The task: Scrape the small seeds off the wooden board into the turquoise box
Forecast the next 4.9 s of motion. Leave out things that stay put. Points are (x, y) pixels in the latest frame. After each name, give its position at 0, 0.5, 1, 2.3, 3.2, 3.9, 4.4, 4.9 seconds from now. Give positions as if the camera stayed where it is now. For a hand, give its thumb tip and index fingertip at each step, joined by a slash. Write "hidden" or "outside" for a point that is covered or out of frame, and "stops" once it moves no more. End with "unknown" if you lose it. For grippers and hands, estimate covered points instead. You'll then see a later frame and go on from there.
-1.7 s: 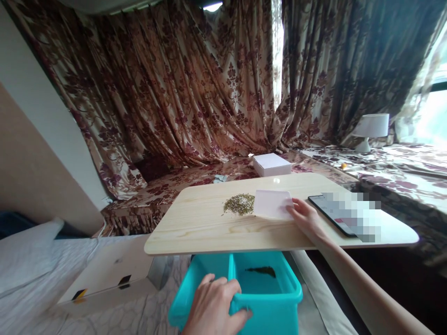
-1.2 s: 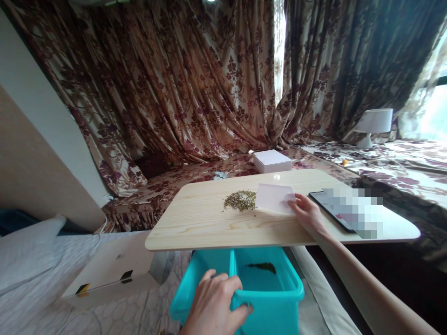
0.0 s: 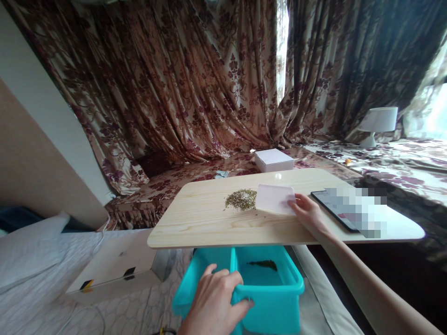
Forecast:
white plastic scraper: (275, 199) (288, 209) (273, 211) (272, 198) (272, 202) (270, 202) (271, 206) (273, 199)
right hand: (288, 200)/(287, 197) (302, 214)/(304, 210) (286, 211)/(287, 209) (284, 198)/(282, 194) (286, 203)/(284, 198) (284, 203)/(283, 198) (285, 206)/(284, 202) (285, 201)/(286, 197)

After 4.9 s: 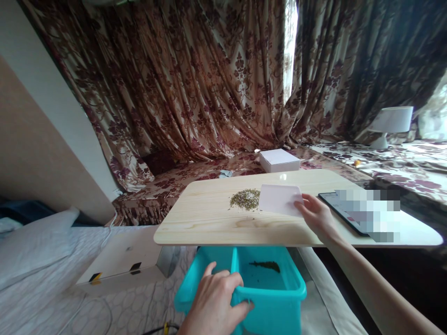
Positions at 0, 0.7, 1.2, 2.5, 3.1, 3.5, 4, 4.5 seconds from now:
white plastic scraper: (281, 200) (271, 199) (272, 204) (286, 199) (281, 200) (283, 199) (278, 201) (294, 208)
turquoise two-compartment box: (241, 285) (240, 284) (239, 285) (271, 290) (272, 290) (266, 290) (260, 288) (259, 288)
left hand: (246, 301)/(244, 295) (245, 301)/(244, 295) (244, 301)/(242, 294) (278, 318)/(270, 302) (278, 328)/(269, 303) (271, 323)/(265, 305) (270, 321)/(262, 299) (269, 320)/(260, 299)
right hand: (293, 202)/(293, 198) (284, 200)/(283, 196) (286, 204)/(285, 199) (299, 200)/(299, 196) (295, 199)/(293, 195) (296, 199)/(294, 195) (292, 200)/(291, 196) (309, 209)/(309, 204)

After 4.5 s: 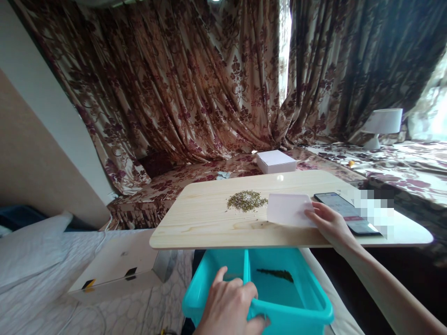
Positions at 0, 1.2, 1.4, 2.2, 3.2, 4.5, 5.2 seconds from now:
white plastic scraper: (290, 209) (285, 207) (281, 202) (270, 199) (277, 200) (276, 201) (277, 220)
turquoise two-compartment box: (256, 290) (253, 290) (252, 289) (250, 288) (248, 283) (246, 283) (244, 286)
left hand: (265, 324)/(256, 302) (263, 322)/(255, 301) (262, 322)/(254, 300) (258, 316)/(252, 301) (252, 309)/(249, 299) (246, 309)/(247, 297) (252, 314)/(247, 298)
right hand: (304, 210)/(304, 205) (299, 208)/(299, 204) (294, 202)/(293, 198) (283, 199)/(282, 195) (290, 199)/(288, 196) (290, 200)/(288, 196) (291, 215)/(288, 212)

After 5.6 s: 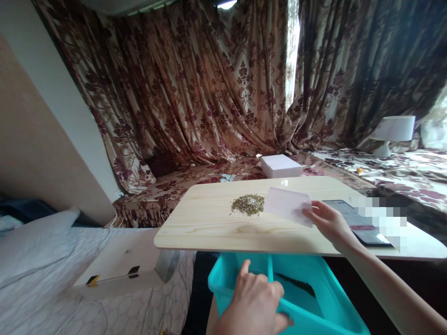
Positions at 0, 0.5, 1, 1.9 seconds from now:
white plastic scraper: (288, 206) (278, 210) (262, 231) (276, 205)
turquoise two-compartment box: (281, 297) (282, 298) (281, 297) (250, 292)
left hand: (289, 324)/(278, 302) (292, 319)/(278, 301) (293, 319)/(278, 301) (256, 314)/(253, 304)
right hand: (301, 208)/(303, 204) (289, 212)/(291, 210) (277, 227)/(278, 224) (288, 205)/(287, 201)

